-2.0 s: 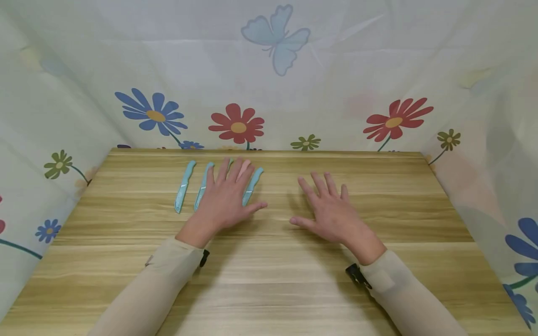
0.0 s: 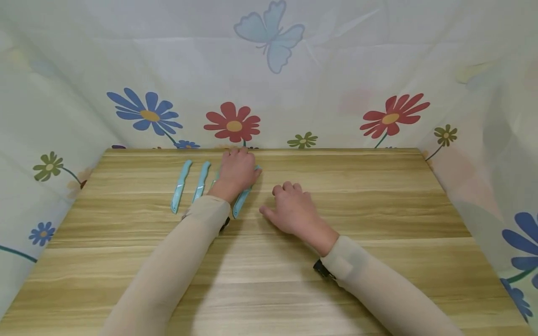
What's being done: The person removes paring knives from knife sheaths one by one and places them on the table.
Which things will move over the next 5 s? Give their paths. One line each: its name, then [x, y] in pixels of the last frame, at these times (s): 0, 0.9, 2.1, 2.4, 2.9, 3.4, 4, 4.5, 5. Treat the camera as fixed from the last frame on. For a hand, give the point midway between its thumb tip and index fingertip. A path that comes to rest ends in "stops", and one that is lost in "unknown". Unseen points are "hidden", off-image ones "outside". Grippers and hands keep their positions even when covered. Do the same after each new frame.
blue paring knife: [250, 188] [248, 189] [254, 190] [257, 191] [259, 187] [263, 184] [270, 182] [271, 183] [270, 187]
blue knife sheath: [240, 204] [244, 206] [259, 206] [263, 206] [266, 203] [275, 199] [287, 196] [291, 192] [291, 191]
left hand: [251, 168] [248, 168] [246, 171] [246, 173] [246, 174] [248, 164] [248, 163] [245, 166] [243, 176]
right hand: [264, 202] [257, 203] [257, 214] [262, 215] [269, 214] [275, 209] [286, 200] [290, 194] [292, 192]

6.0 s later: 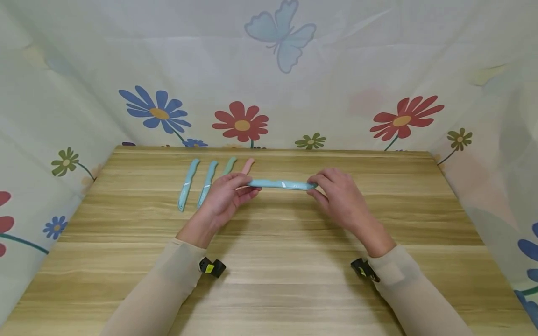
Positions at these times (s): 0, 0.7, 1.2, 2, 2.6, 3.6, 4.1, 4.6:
blue paring knife: [277, 184] [277, 183] [277, 183] [274, 188] [274, 188] [278, 195] stops
blue knife sheath: [298, 186] [299, 184] [299, 184] [294, 188] [294, 189] [296, 196] [296, 199] [293, 199]
left hand: [247, 178] [248, 171] [260, 177] [265, 188] [264, 189] [268, 193] [272, 197] [273, 198]
right hand: [302, 189] [303, 187] [302, 187] [298, 190] [297, 191] [287, 192] [286, 197] [286, 199]

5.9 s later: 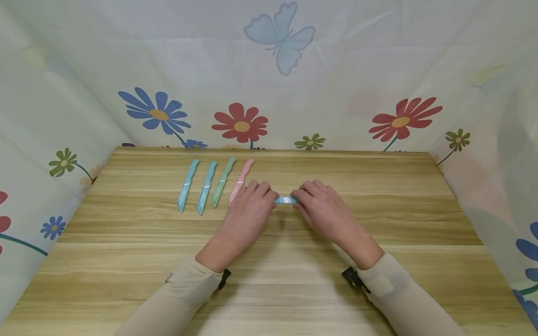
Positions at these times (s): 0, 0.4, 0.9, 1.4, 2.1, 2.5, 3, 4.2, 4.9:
blue paring knife: [279, 200] [279, 200] [278, 200] [278, 199] [276, 199] [275, 198] [272, 197] [262, 191] [267, 190]
blue knife sheath: [294, 200] [295, 200] [296, 200] [296, 199] [298, 199] [299, 197] [301, 197] [305, 194] [320, 190]
left hand: [270, 200] [270, 201] [269, 200] [268, 199] [266, 198] [265, 197] [260, 197] [251, 192] [255, 192]
right hand: [287, 201] [288, 201] [288, 201] [289, 201] [290, 199] [291, 199] [292, 199] [298, 195] [313, 190]

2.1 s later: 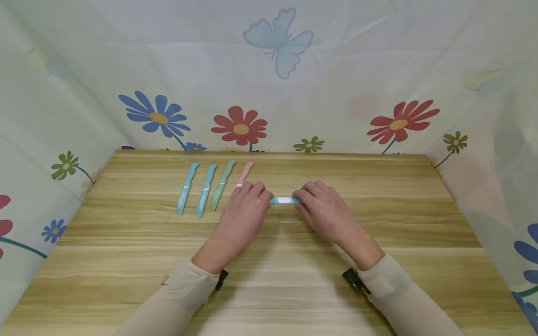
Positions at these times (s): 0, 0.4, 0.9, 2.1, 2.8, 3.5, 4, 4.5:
blue paring knife: [275, 201] [274, 201] [271, 200] [261, 193] [262, 196] [297, 203] [315, 208] [326, 205]
blue knife sheath: [297, 201] [298, 199] [299, 200] [304, 196] [318, 192] [339, 196] [345, 204] [344, 220]
left hand: [265, 200] [264, 199] [259, 199] [250, 194] [254, 194] [289, 197] [308, 204] [318, 211]
right hand: [289, 202] [289, 201] [291, 201] [296, 197] [311, 193] [327, 190] [333, 198] [333, 206]

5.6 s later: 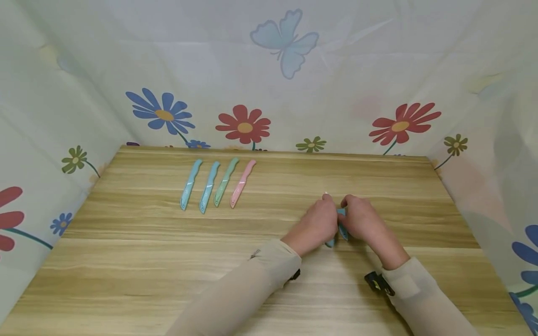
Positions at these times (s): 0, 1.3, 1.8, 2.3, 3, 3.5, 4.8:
blue paring knife: [330, 228] [330, 215] stops
pink sheathed paring knife: [243, 183] [243, 183] [243, 183] [243, 183] [243, 183] [240, 192] [255, 190]
left hand: [323, 208] [317, 200] [295, 193] [270, 182] [247, 166] [247, 162] [245, 162]
right hand: [333, 210] [330, 194] [318, 193] [299, 198] [282, 199] [275, 200] [259, 202]

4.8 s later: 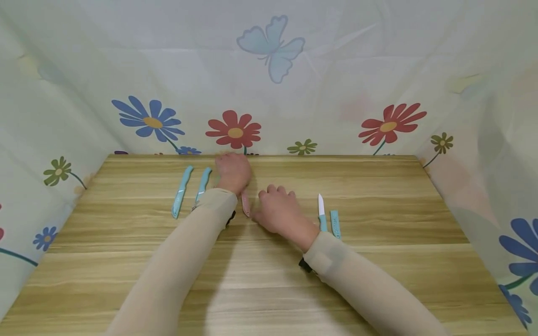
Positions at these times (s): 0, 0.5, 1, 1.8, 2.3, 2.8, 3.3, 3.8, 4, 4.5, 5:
pink sheathed paring knife: [245, 196] [250, 194] [253, 190] [260, 181] [267, 181] [271, 184] [273, 189] [275, 193] stops
left hand: [237, 166] [237, 170] [237, 170] [242, 164] [246, 164] [246, 171] [245, 180] [247, 187] [248, 189] [248, 190] [250, 186]
right hand: [252, 206] [250, 202] [255, 203] [269, 201] [279, 197] [286, 195] [289, 195] stops

